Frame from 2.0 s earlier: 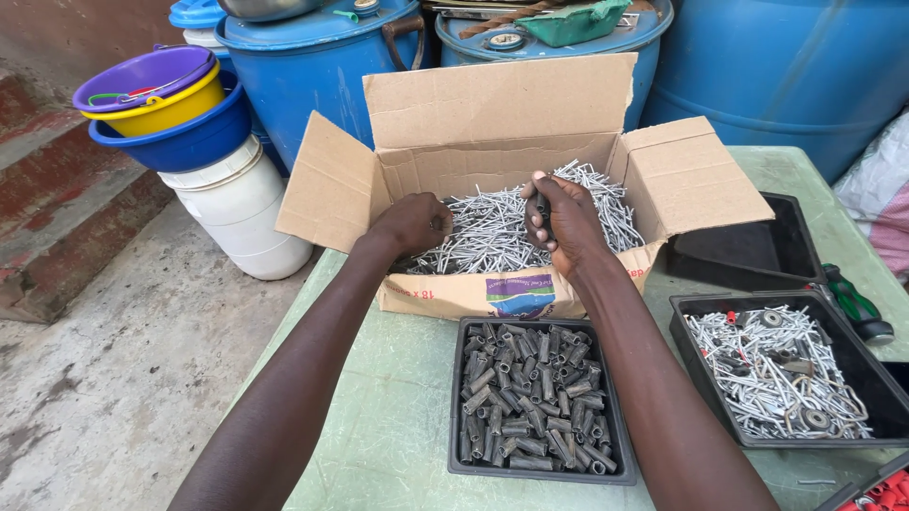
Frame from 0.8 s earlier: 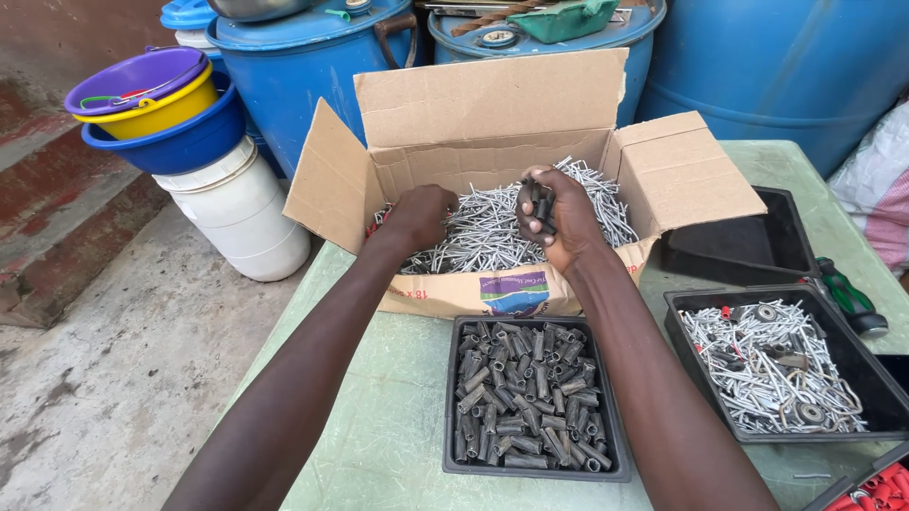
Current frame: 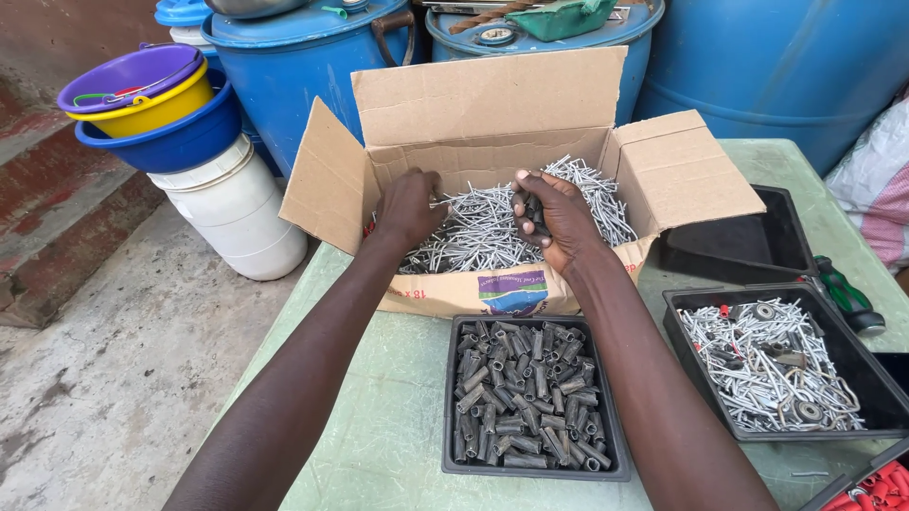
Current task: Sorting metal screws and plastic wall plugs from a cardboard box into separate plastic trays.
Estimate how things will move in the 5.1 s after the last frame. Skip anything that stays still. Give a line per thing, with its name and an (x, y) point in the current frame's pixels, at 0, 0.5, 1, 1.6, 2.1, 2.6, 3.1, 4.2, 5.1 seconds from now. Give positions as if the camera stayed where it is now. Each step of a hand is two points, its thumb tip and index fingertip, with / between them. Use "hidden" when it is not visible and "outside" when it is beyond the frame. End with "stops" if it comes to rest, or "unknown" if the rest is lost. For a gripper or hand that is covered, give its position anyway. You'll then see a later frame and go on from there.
left hand: (442, 207)/(440, 198) (430, 220)/(440, 223) (432, 222)/(440, 224) (443, 214)/(449, 222) (435, 213)/(440, 210) (472, 187)/(479, 170) (448, 218)/(459, 216) (469, 199)/(468, 208) (441, 198)/(443, 203)
right hand: (517, 175)/(513, 185) (516, 177)/(509, 185) (515, 179)/(509, 188) (513, 179)/(509, 189) (513, 180)/(507, 188) (502, 191)/(495, 193) (541, 161)/(520, 177) (530, 170)/(512, 190) (526, 172)/(509, 190)

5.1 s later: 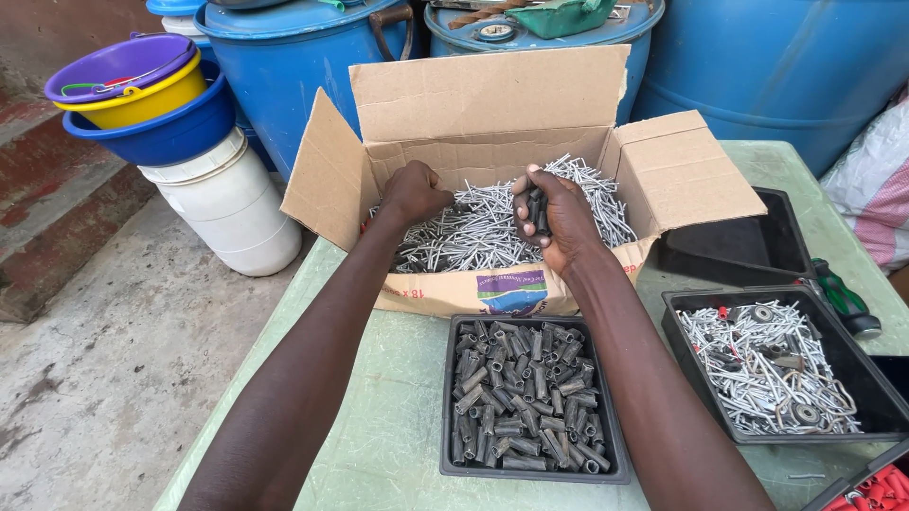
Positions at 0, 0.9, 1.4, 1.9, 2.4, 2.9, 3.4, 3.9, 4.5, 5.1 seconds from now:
handful of black wall plugs: (537, 210) (537, 211) (535, 204) (535, 208) (569, 196) (574, 360) hidden hidden hidden hidden
left hand: (440, 195)/(442, 200) (500, 178)/(506, 164) (498, 165)/(508, 126) (514, 184)/(527, 135) (521, 184)/(492, 117) (518, 198)/(502, 140) (515, 204)/(506, 146) (511, 196)/(498, 144) (437, 193)/(447, 176) (425, 217)/(430, 202)
right hand: (527, 170)/(510, 189) (533, 165)/(512, 177) (527, 170)/(523, 180) (533, 174)/(517, 181) (564, 153)/(561, 171) (571, 308)/(563, 318) (564, 376)/(559, 395) (568, 456)/(544, 437) (521, 280)/(495, 263) (463, 211)/(459, 202)

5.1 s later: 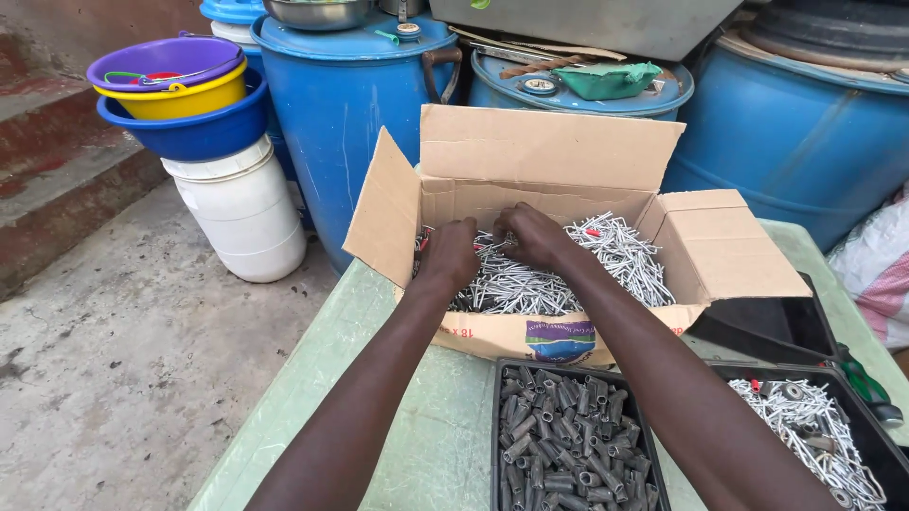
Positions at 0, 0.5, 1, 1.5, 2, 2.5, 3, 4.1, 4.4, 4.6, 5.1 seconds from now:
small bunch of black wall plugs: hidden (507, 238) (531, 259) (531, 212) (484, 230) (522, 205) (533, 221) (536, 221) (538, 218) (542, 215) (534, 209)
left hand: (467, 254)/(472, 240) (470, 242)/(480, 233) (462, 241)/(474, 235) (454, 252)/(466, 233) (451, 237)/(459, 206) (456, 244)/(466, 227) (464, 227)/(468, 229) (478, 238)/(481, 237) (488, 220)/(495, 233) (503, 212)/(504, 230) (503, 202)/(507, 198)
right hand: (503, 252)/(500, 243) (505, 234)/(496, 227) (525, 276)/(518, 272) (516, 198)/(514, 187) (487, 243)/(474, 242) (522, 192)/(512, 188) (523, 193)/(517, 201) (525, 196)/(517, 203) (528, 193)/(520, 200) (531, 190)/(522, 196) (516, 206)/(509, 206)

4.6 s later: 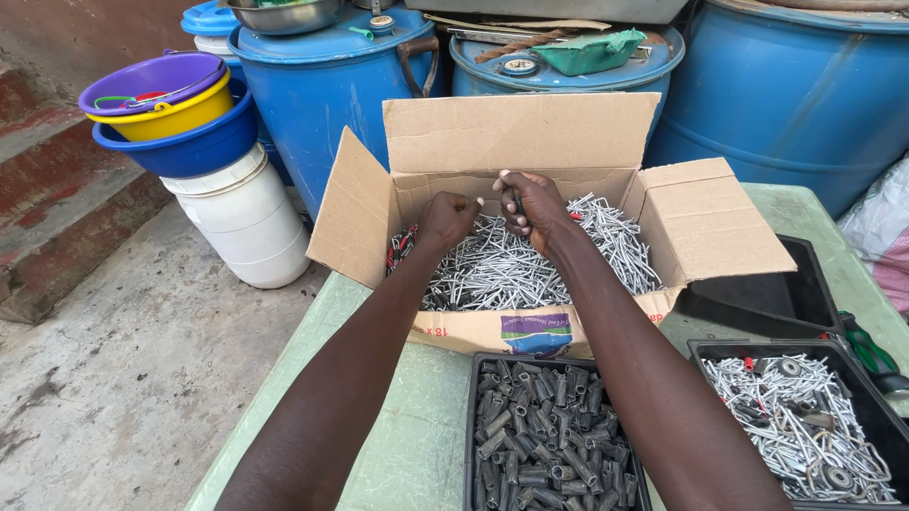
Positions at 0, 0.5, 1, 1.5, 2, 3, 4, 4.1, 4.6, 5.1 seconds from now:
small bunch of black wall plugs: (513, 202) (506, 196) (504, 195) (494, 203) (543, 205) (554, 264) (564, 240) (564, 239) (563, 253) (578, 254)
left hand: (477, 202)/(480, 220) (477, 191)/(481, 187) (457, 165)/(458, 161) (470, 192)/(466, 183) (436, 222)/(443, 227) (456, 217)/(463, 213) (518, 217)/(518, 197) (522, 219)/(523, 200) (517, 225)/(514, 192) (497, 243)/(505, 222)
right hand: (499, 177)/(491, 184) (486, 195)/(480, 195) (478, 199)/(473, 183) (472, 213)/(466, 204) (534, 173)/(518, 165) (533, 239)/(528, 244) (536, 230)/(535, 220) (534, 228)/(534, 220) (566, 219)/(540, 221) (551, 243)/(543, 246)

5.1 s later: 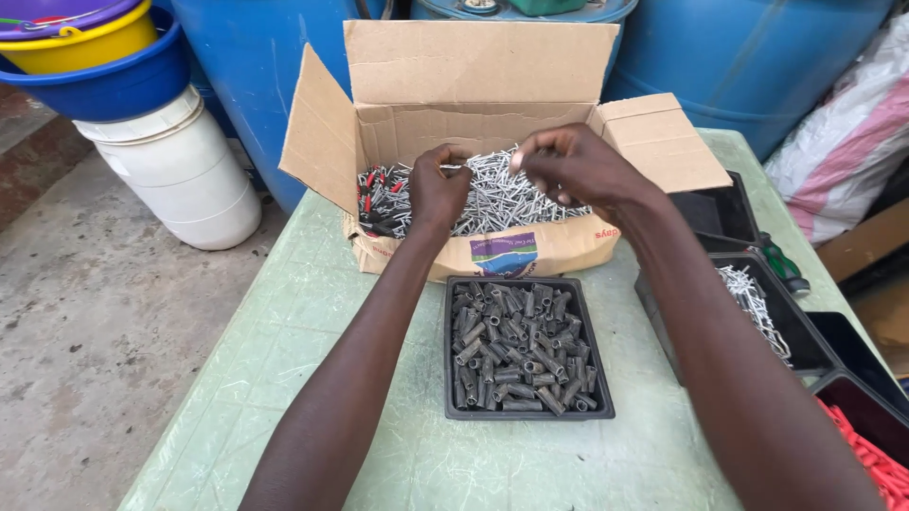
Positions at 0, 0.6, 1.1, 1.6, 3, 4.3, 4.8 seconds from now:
black wall plug with screws: hidden hidden hidden hidden (441, 158) (509, 148) hidden
left hand: (465, 175)/(473, 155) (465, 175)/(473, 157) (456, 157)/(471, 138) (376, 117)/(385, 90) (433, 169)/(443, 151) (440, 179)/(460, 162) (408, 143)/(421, 122)
right hand: (521, 163)/(514, 166) (546, 313)/(521, 296) (513, 230)/(494, 219) (402, 204)/(391, 203) (444, 173)/(448, 160) (516, 141)/(509, 137) (411, 205)/(404, 203)

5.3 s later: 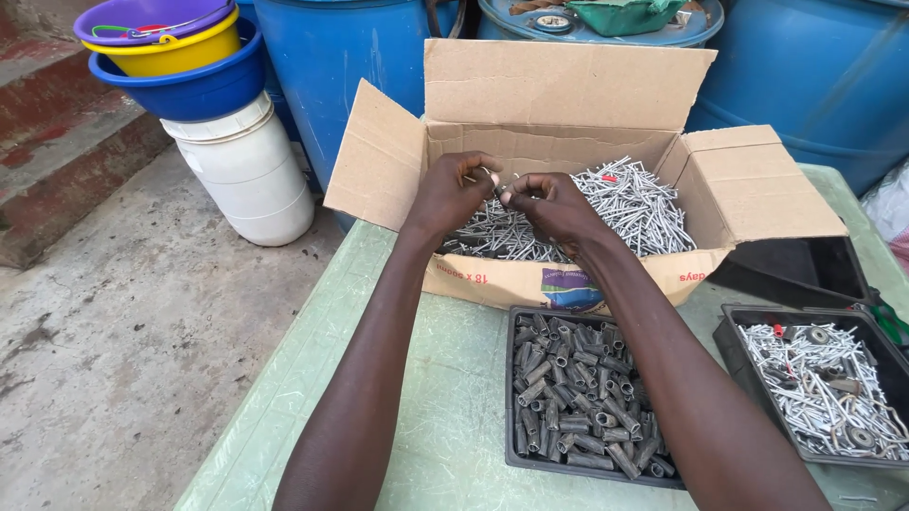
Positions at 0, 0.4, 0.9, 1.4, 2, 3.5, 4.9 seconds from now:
black wall plug with screws: (498, 186) (493, 180) (495, 182) (492, 177) (504, 181) (528, 194) hidden
left hand: (489, 183)/(503, 165) (484, 170)/(492, 157) (474, 159)/(483, 151) (490, 160)/(493, 151) (501, 165)/(503, 154) (536, 205)/(543, 187) (464, 139)/(471, 122)
right hand: (505, 202)/(503, 202) (505, 194)/(501, 194) (503, 188)/(492, 198) (499, 189)/(495, 199) (511, 178)/(500, 187) (518, 182)/(515, 189) (478, 212)/(468, 208)

